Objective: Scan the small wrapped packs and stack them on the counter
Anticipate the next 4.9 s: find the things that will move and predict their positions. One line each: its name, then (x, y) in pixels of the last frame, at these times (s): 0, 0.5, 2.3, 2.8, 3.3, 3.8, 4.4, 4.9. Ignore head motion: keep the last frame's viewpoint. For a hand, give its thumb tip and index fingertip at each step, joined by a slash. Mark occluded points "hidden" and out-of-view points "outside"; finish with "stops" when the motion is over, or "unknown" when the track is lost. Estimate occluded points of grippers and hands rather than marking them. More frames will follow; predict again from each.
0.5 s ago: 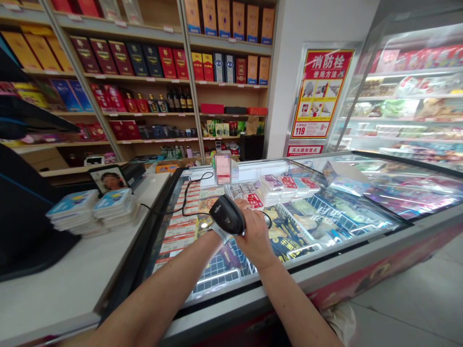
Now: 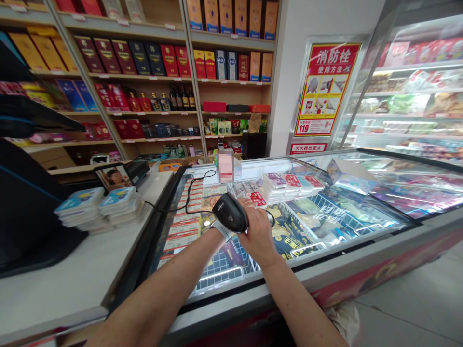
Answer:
small wrapped pack with blue label: (79, 200) (79, 200) (79, 200) (79, 200) (79, 200) (83, 199) (91, 198) (185, 206)

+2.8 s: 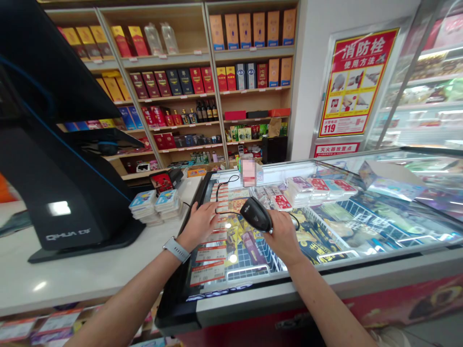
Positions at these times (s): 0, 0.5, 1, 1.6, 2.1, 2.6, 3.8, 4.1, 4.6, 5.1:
small wrapped pack with blue label: (143, 200) (143, 200) (146, 199) (154, 197) (218, 206) (233, 217) stops
left hand: (217, 215)/(221, 205) (175, 201)/(162, 188) (157, 208)/(147, 198) (149, 214)/(155, 201) (207, 213)/(218, 210) (219, 219)/(236, 215) (243, 226)/(230, 206) (240, 227)/(232, 208) (237, 227)/(234, 212) (236, 227)/(229, 210)

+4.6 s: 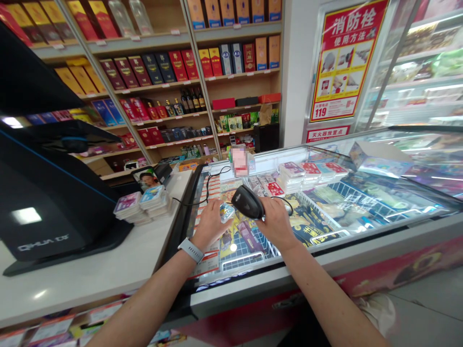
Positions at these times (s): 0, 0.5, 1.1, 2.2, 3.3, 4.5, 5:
small wrapped pack with blue label: (226, 211) (224, 211) (215, 205) (206, 201) (207, 194) (216, 185) (213, 188)
left hand: (229, 218)/(225, 203) (229, 218)/(220, 202) (216, 206)/(215, 200) (199, 204)/(199, 199) (200, 203)/(198, 201) (214, 196)/(212, 195) (213, 198)/(211, 196)

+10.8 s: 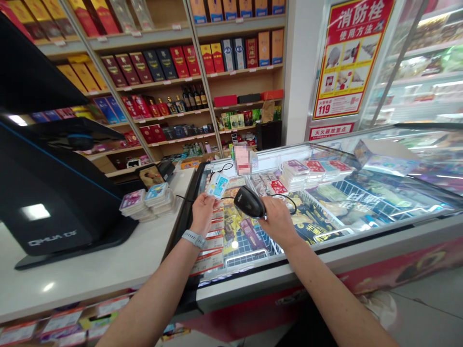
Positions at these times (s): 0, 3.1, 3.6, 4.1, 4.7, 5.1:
small wrapped pack with blue label: (218, 186) hidden (279, 184) stops

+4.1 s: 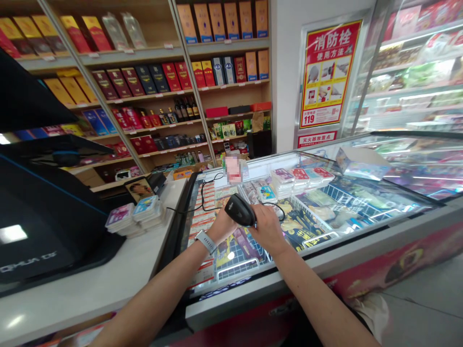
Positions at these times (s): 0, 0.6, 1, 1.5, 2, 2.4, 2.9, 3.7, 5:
small wrapped pack with blue label: (145, 206) (145, 206) (145, 206) (145, 206) (145, 206) (146, 205) (149, 206) (208, 202) (209, 213)
left hand: (243, 215)/(244, 215) (222, 218)/(227, 209) (211, 218)/(214, 208) (195, 218)/(198, 208) (166, 210)/(153, 196) (156, 213)/(155, 201) (154, 215)/(160, 202) (202, 208)/(203, 200) (212, 212)/(209, 206)

